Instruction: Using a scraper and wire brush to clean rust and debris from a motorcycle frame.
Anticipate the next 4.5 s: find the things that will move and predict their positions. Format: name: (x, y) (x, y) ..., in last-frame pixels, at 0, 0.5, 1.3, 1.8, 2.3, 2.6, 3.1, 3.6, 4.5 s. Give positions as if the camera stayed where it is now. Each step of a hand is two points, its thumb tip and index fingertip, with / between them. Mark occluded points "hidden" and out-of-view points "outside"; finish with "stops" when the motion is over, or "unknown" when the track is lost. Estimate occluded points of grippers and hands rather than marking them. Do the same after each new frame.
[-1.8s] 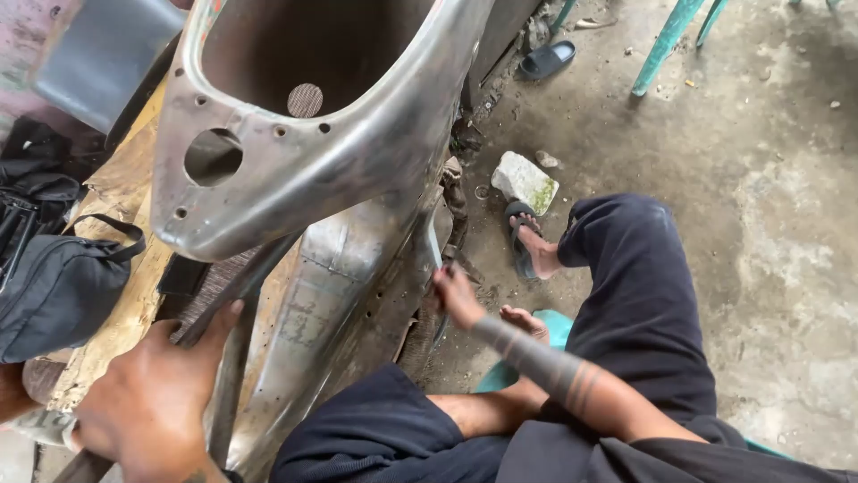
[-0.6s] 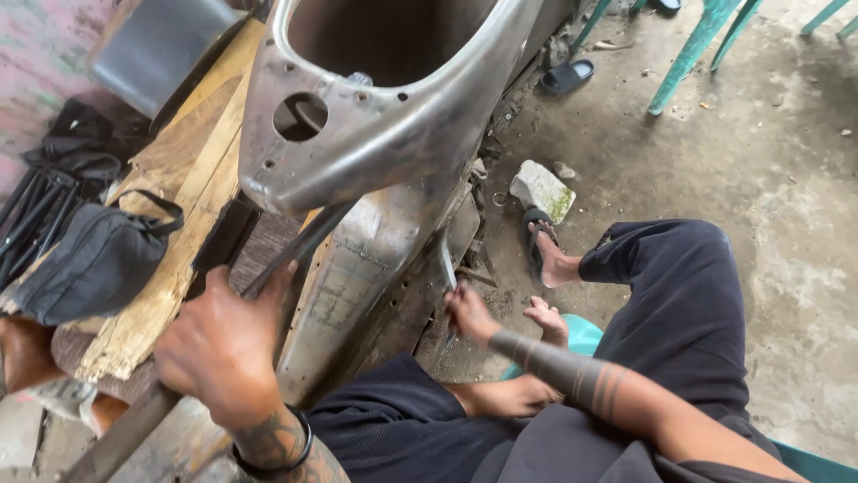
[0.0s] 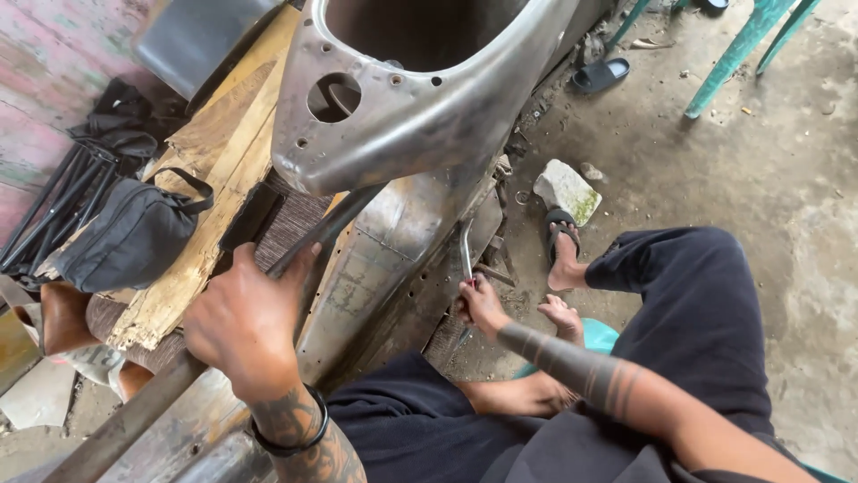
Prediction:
red-handled wire brush: (466, 266) (496, 217) (525, 262) (573, 288) (567, 287) (557, 291) (483, 257) (498, 211) (481, 254)
left hand: (317, 246)/(255, 275) (314, 256)/(253, 270) (307, 243)/(247, 259) (309, 236)/(248, 277) (312, 235)/(248, 278) (312, 237)/(248, 274) (327, 247)/(255, 262) stops
right hand: (463, 286)/(461, 290) (487, 230)/(490, 233) (524, 276)/(529, 279) (577, 310)/(572, 306) (579, 303)/(563, 301) (566, 311)/(543, 303) (480, 271)/(475, 267) (492, 220)/(490, 221) (490, 262)/(485, 268)

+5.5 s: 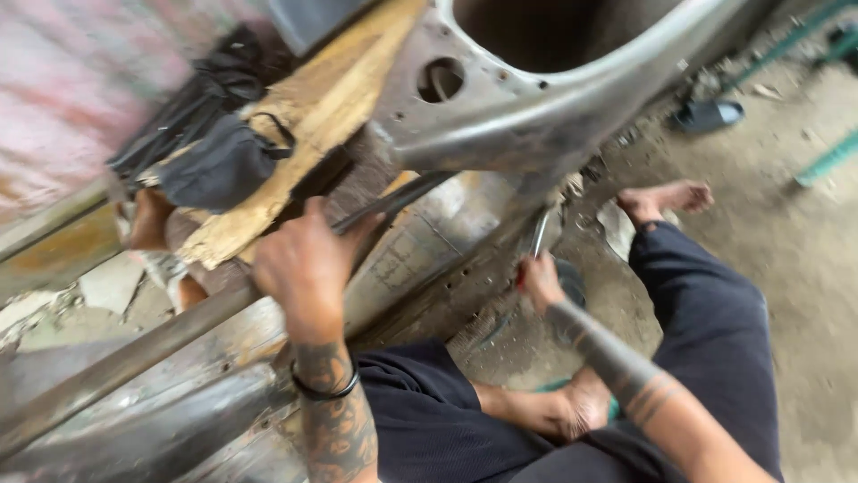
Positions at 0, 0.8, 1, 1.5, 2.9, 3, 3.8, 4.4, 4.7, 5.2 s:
red-handled wire brush: (536, 247) (700, 219) outside (571, 235) (537, 251) (562, 229) (579, 274) (614, 201) (702, 197) (595, 213)
left hand: (380, 218)/(319, 218) (386, 252)/(366, 234) (594, 366)/(597, 342) (582, 372)/(580, 344) (386, 223)/(324, 217) (388, 222)/(329, 232) (389, 222)/(338, 242) (394, 216)/(338, 251) (397, 211)/(339, 235) (401, 208)/(339, 242)
right hand: (527, 255)/(524, 260) (701, 224)/(703, 231) outside (570, 245)/(564, 251) (536, 253)/(525, 270) (563, 230)/(552, 243) (593, 287)/(587, 279) (656, 197)/(659, 189) (718, 209)/(734, 215) (627, 231)/(610, 232)

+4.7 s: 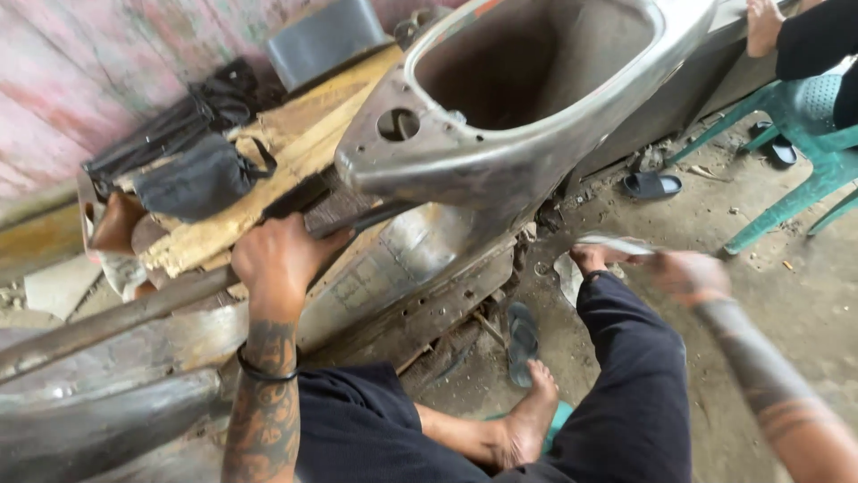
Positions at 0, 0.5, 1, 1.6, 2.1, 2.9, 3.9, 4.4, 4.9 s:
red-handled wire brush: (630, 250) (543, 256) (615, 240) (518, 263) (495, 277) (509, 264) (502, 274) (731, 262) (629, 259)
left hand: (356, 231)/(302, 247) (361, 229)/(301, 254) (298, 231)/(301, 260) (358, 249)/(301, 256) (359, 246)/(299, 252) (360, 247)/(295, 253) (360, 240)/(304, 256) (355, 233)/(297, 257) (314, 222)/(303, 240)
right hand: (642, 261)/(656, 268) (568, 274)/(554, 274) (616, 255)/(617, 251) (512, 269)/(508, 274) (485, 280)/(480, 289) (502, 266)/(499, 272) (490, 275)/(487, 280) (735, 262)/(735, 281) unknown

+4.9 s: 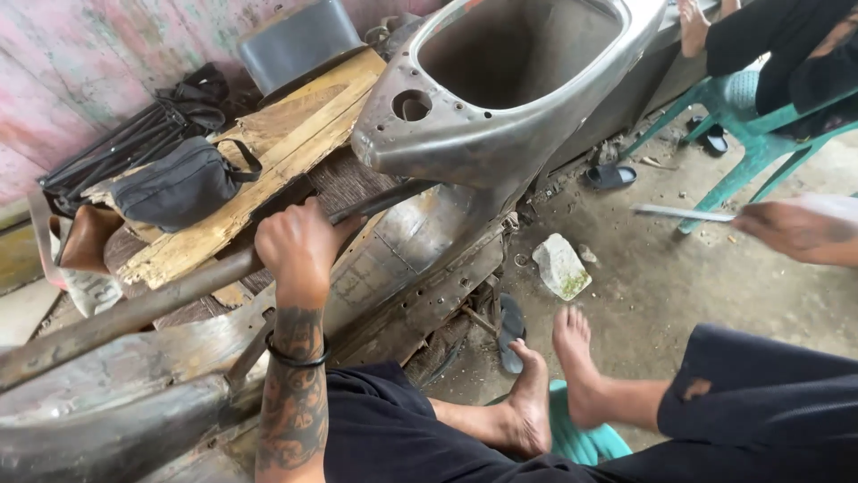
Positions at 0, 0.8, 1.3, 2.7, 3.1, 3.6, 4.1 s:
red-handled wire brush: (615, 233) (516, 243) (619, 205) (533, 253) (511, 291) (508, 327) (499, 320)
left hand: (324, 212)/(311, 231) (369, 226)/(318, 225) (370, 222)/(321, 217) (373, 228)/(316, 241) (379, 223)/(319, 241) (357, 226)/(305, 234) (360, 228)/(314, 253)

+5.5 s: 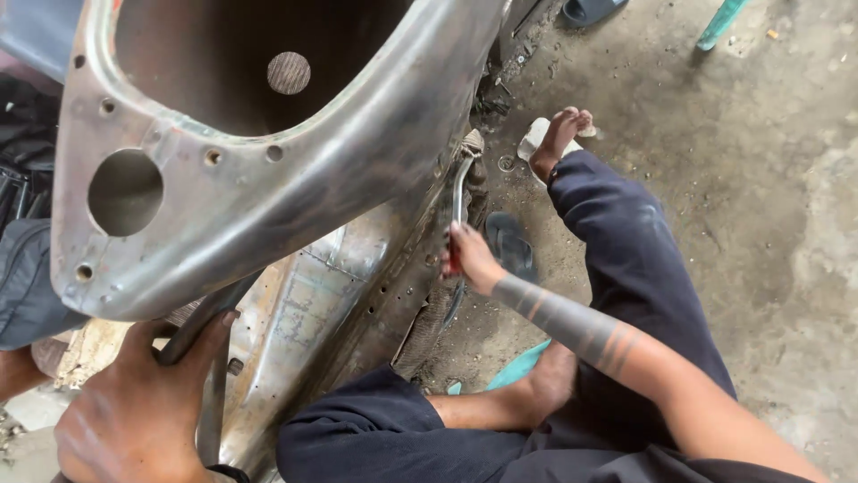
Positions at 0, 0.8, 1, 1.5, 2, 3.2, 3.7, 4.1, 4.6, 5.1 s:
red-handled wire brush: (456, 215) (464, 212) (464, 220) (476, 218) (508, 218) (472, 219) (473, 217) (466, 225) (463, 227) (461, 243)
left hand: (229, 316)/(172, 343) (214, 325)/(155, 354) (215, 330)/(153, 355) (222, 324)/(163, 342) (228, 321)/(177, 353) (204, 336)/(141, 345) (201, 340)/(145, 358) (212, 330)/(171, 360) (209, 329)/(168, 360) (213, 330)/(165, 341)
right hand: (456, 218)/(448, 233) (458, 226)/(454, 244) (459, 230)/(456, 247) (481, 225)/(475, 241) (509, 230)/(496, 229) (477, 230)/(474, 201) (479, 227)/(476, 199) (471, 236)/(473, 205) (469, 239)/(471, 204) (463, 247)/(469, 209)

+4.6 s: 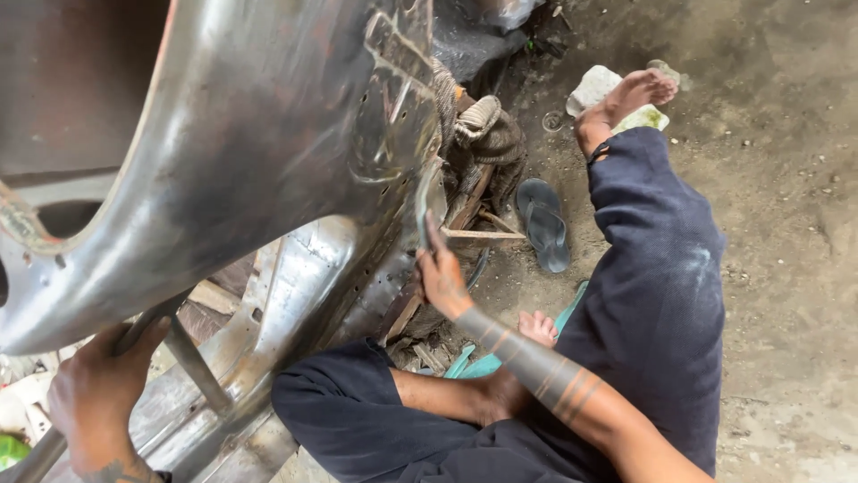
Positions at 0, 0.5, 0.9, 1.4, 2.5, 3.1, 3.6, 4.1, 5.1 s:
red-handled wire brush: (424, 227) (418, 244) (400, 270) (581, 223) (746, 7) (452, 151) (447, 142) (432, 165) (520, 217)
left hand: (165, 317)/(145, 333) (169, 317)/(143, 318) (175, 309)/(152, 344) (179, 287)/(156, 328) (167, 278)/(159, 299) (182, 293)/(152, 305) (170, 301)/(136, 317) (165, 297)/(143, 320) (231, 298)/(183, 290)
right hand: (427, 240)/(437, 201) (420, 248)/(432, 208) (403, 294)/(402, 249) (578, 240)/(574, 224) (752, 21)/(750, 19) (451, 159)/(455, 163) (443, 161)/(444, 165) (426, 180)/(426, 186) (525, 231)/(519, 228)

